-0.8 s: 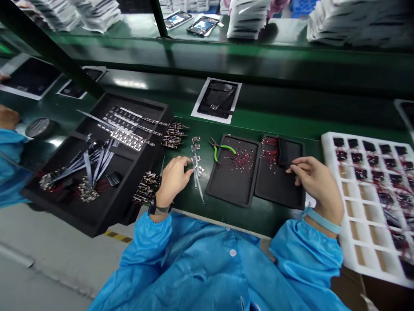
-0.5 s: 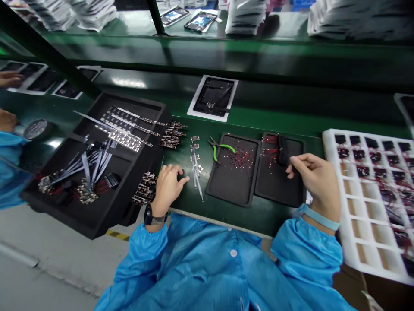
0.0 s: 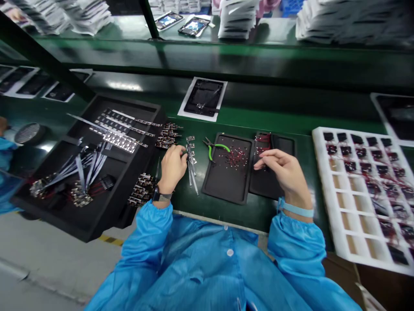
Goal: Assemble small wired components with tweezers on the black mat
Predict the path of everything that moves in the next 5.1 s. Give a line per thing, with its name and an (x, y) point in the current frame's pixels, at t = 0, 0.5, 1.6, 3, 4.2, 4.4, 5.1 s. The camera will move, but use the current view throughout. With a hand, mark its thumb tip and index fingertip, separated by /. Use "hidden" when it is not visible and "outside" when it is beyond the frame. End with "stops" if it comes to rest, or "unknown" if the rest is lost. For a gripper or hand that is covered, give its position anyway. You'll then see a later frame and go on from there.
small circuit board with gray ribbon cable: (190, 148) (193, 145) (239, 158) (239, 163) (211, 139) (199, 135) (202, 136)
left hand: (185, 155)/(186, 151) (191, 143)/(193, 141) (239, 158)/(230, 155) (240, 162)/(228, 159) (209, 141)/(203, 139) (194, 133)/(190, 132) (199, 133)/(195, 132)
right hand: (262, 157)/(260, 157) (249, 159)/(247, 159) (239, 161)/(239, 164) (238, 166)/(237, 170) (245, 155)/(243, 154) (233, 145)/(229, 143) (230, 138)/(228, 140)

